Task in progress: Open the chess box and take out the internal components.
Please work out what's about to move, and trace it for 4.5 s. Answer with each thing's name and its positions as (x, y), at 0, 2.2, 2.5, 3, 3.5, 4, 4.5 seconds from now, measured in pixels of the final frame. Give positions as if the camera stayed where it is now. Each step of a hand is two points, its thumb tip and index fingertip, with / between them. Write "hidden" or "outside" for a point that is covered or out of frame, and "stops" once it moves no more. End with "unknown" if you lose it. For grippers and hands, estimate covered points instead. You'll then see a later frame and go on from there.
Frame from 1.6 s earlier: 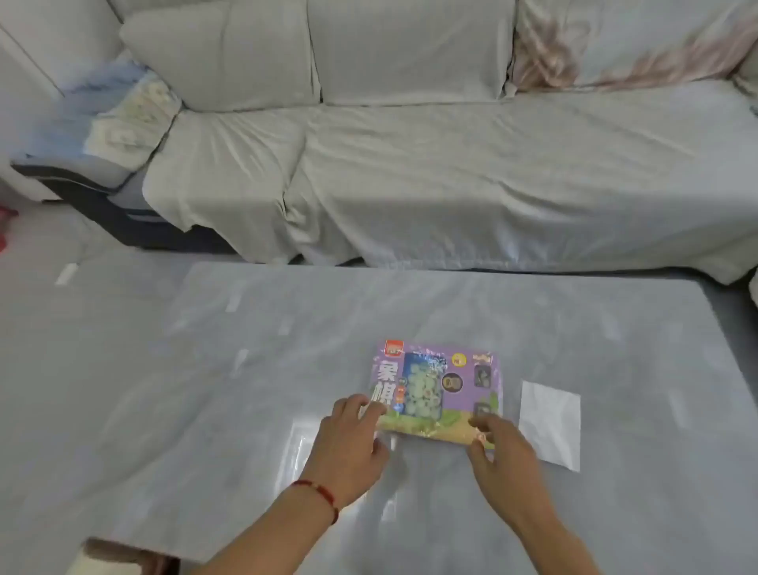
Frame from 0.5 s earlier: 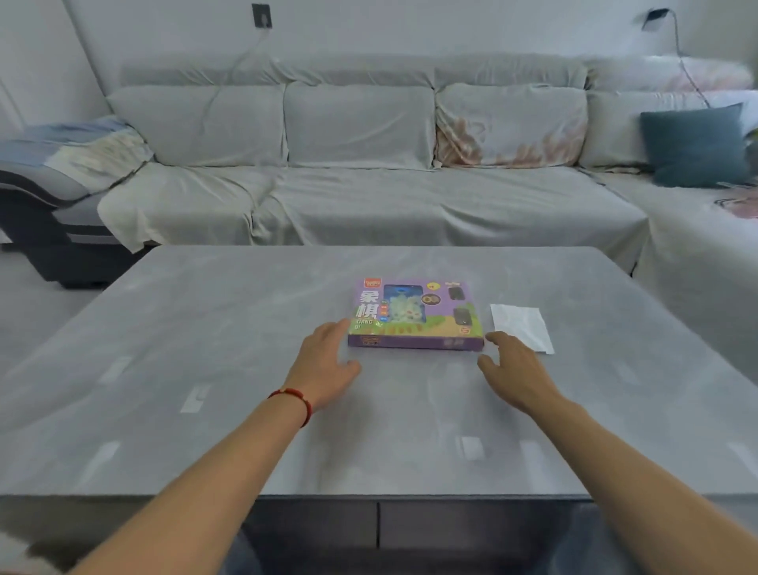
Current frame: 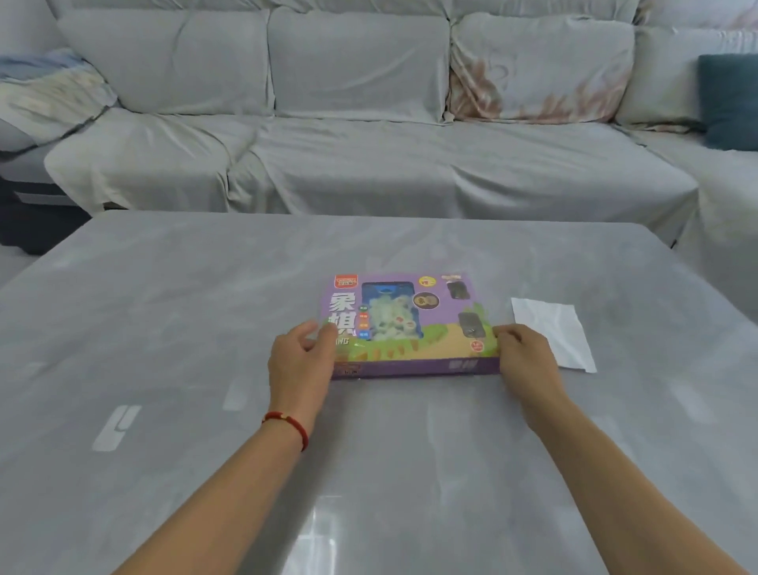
purple chess box: (410, 324) (597, 345) (549, 341) (364, 399) (382, 398) (363, 389) (358, 388)
clear plastic wrapper: (410, 324) (557, 248) (565, 259) stops
blue chess piece case with clear lid: (391, 312) (582, 320) (523, 325) (344, 390) (355, 383) (355, 365) (348, 364)
left hand: (333, 324)/(332, 332) (502, 238)/(500, 240) (470, 238)/(458, 244) (294, 355)/(269, 329) (356, 406)/(342, 361) (437, 449)/(427, 374) (435, 463)/(421, 379)
right hand: (507, 342)/(485, 339) (712, 346)/(686, 347) (667, 329)/(640, 337) (454, 373)/(462, 389) (450, 368)/(474, 381) (462, 371)/(438, 355) (445, 391)/(452, 369)

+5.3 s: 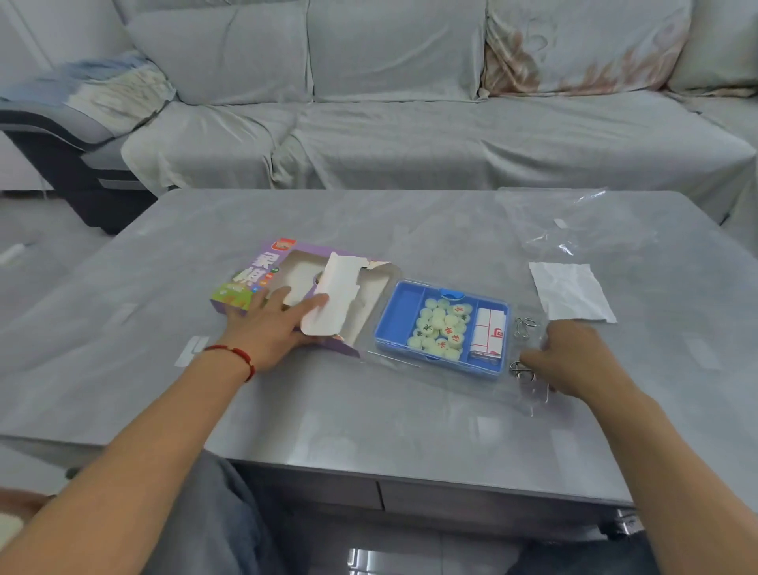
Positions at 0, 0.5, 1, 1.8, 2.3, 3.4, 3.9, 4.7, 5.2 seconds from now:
purple chess box: (303, 292) (368, 243) (472, 216) (482, 215) stops
clear plastic packaging tray: (456, 353) (466, 347) (461, 348) (418, 344) stops
blue chess piece case with clear lid: (443, 328) (445, 330) (449, 331) (396, 330) stops
white paper chessboard with red lines: (488, 333) (491, 329) (495, 329) (440, 327) (433, 326) stops
small twisted metal puzzle piece: (527, 324) (523, 310) (527, 305) (471, 310) (466, 313) (502, 272) stops
small twisted metal puzzle piece: hidden hidden hidden hidden hidden hidden (457, 293) (466, 272) (466, 272)
interlocked metal ring puzzle: (521, 371) (530, 366) (532, 366) (476, 358) (476, 358) (476, 358) (476, 358) (476, 358) (468, 356)
left hand: (326, 329)/(320, 294) (379, 255)/(377, 253) (464, 240)/(472, 226) (395, 294)/(394, 274) (375, 315)/(374, 288) (379, 316)/(375, 290) stops
right hand: (531, 361)/(547, 366) (517, 317)/(535, 293) (526, 301)/(535, 286) (479, 306)/(480, 283) (454, 312)/(457, 308) (464, 304)/(462, 313) (461, 302)/(458, 304) (493, 278)/(481, 267) (465, 340)/(452, 328)

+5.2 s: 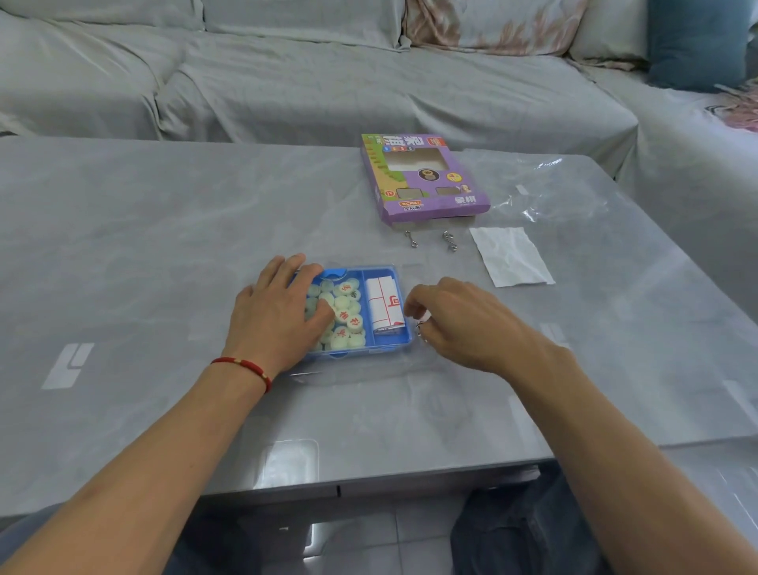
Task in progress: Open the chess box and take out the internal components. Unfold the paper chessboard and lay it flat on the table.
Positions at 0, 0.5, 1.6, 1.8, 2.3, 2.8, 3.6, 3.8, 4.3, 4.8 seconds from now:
clear plastic packaging tray: (365, 326) (363, 324) (349, 325) (345, 327) (350, 366) (353, 351) (340, 358) (340, 358) (340, 358) (243, 299)
blue chess piece case with clear lid: (346, 312) (343, 311) (335, 311) (335, 312) (342, 300) (458, 306) (438, 322) (433, 324) (425, 325) (377, 303)
white paper chessboard with red lines: (385, 303) (383, 302) (387, 324) (386, 315) (397, 313) (473, 348) (445, 363) (441, 365) (432, 365) (367, 339)
small folded instruction leaflet: hidden hidden hidden hidden hidden (333, 320) (328, 305) (349, 243) (380, 238) (380, 238)
interlocked metal ring puzzle: (423, 331) (434, 300) (430, 245) stops
left hand: (325, 299)/(314, 266) (325, 297)/(312, 264) (245, 299)/(249, 320) (246, 305)/(256, 316) (249, 299)/(259, 312) (282, 301)/(285, 272) (326, 302)/(323, 286) (340, 234)/(344, 225) (327, 246)/(336, 238) (211, 317)/(183, 290)
right hand: (423, 317)/(407, 304) (433, 307)/(426, 304) (312, 296)/(330, 262) (309, 317)/(336, 268) (322, 282)/(354, 247) (464, 278)/(472, 293) (457, 303)/(459, 313) (454, 302)/(459, 313) (444, 304)/(450, 314) (406, 288)/(410, 291)

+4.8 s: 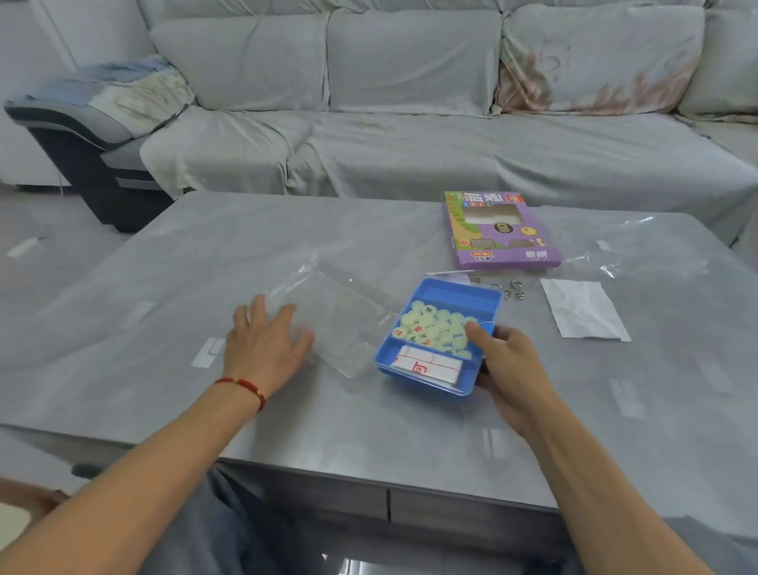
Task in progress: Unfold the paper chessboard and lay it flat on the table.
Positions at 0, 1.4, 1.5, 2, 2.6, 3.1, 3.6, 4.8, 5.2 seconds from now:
clear plastic packaging tray: (332, 318) (386, 227) stops
blue chess piece case with clear lid: (439, 334) (400, 336) (391, 341) (389, 338) (400, 339) (404, 340) (404, 339) (425, 350) (429, 353)
white paper chessboard with red lines: (428, 365) (400, 377) (382, 381) (390, 374) (409, 375) (410, 377) (410, 375) (429, 388) (433, 392)
small folded instruction leaflet: (450, 277) (450, 277) (450, 277) (440, 281) (519, 303) (565, 294) stops
left hand: (307, 329)/(290, 307) (369, 325)/(380, 329) (359, 325)/(371, 330) (357, 322)/(360, 336) (378, 340)/(368, 307) (382, 339)/(378, 310) (386, 345)/(379, 318) (445, 409)/(437, 334) (451, 411)/(440, 337)
right hand: (466, 324)/(472, 328) (433, 325)/(424, 335) (433, 337)/(430, 351) (478, 296)/(464, 288) (524, 315)/(525, 303) (555, 306)/(572, 290) (533, 305)/(554, 298) (451, 344)/(471, 352) (472, 355)/(481, 352)

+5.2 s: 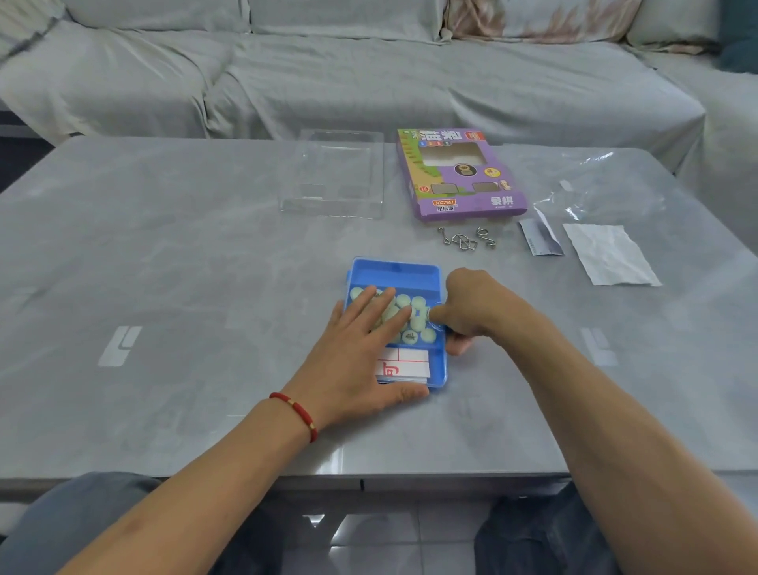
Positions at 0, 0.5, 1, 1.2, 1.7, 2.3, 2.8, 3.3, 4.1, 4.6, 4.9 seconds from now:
blue chess piece case with clear lid: (396, 322) (396, 304) (386, 301) (364, 309) (233, 300) (135, 297) (144, 291) stops
white paper chessboard with red lines: (403, 364) (395, 334) (382, 331) (399, 287) (397, 307) (332, 332) (364, 299) (344, 323) (346, 349) (348, 325) (349, 318)
left hand: (425, 387)/(406, 301) (323, 278)/(302, 228) (266, 309)/(243, 288) (232, 314)/(210, 284) (97, 332)/(45, 304) (136, 312)/(110, 275) (327, 319)/(309, 317) (332, 326)/(329, 280) (354, 325)/(332, 272) (364, 299)/(338, 276) (326, 299)/(327, 295)
right hand: (442, 318)/(453, 315) (459, 301)/(453, 315) (391, 329)/(393, 316) (416, 281)/(414, 280) (406, 311)/(405, 292) (352, 331)/(347, 314) (400, 274)/(383, 283) (384, 288)/(370, 273) (428, 254)/(424, 259) (373, 278)/(384, 271) (389, 298)/(385, 296)

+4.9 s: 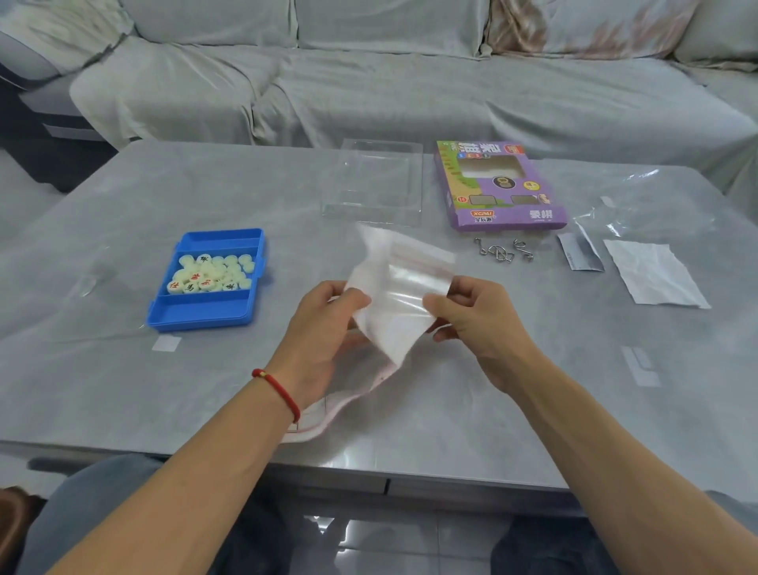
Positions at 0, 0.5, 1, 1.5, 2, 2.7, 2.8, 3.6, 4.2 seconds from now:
white paper chessboard with red lines: (388, 320) (399, 332) (393, 330) (390, 290) (434, 162) (394, 311) (387, 317) (391, 328) (381, 322)
left hand: (368, 300)/(368, 296) (355, 307)/(365, 301) (350, 305)/(347, 291) (276, 257)/(280, 248) (250, 186)/(264, 198) (288, 304)/(287, 321) (282, 299)/(283, 313) (367, 352)/(363, 303) (359, 347)/(355, 298)
right hand: (429, 303)/(423, 301) (414, 313)/(428, 310) (439, 289)/(439, 289) (499, 278)/(489, 267) (575, 227)/(564, 223) (545, 341)/(502, 330) (542, 340)/(508, 331) (426, 339)/(426, 289) (481, 265)/(486, 246)

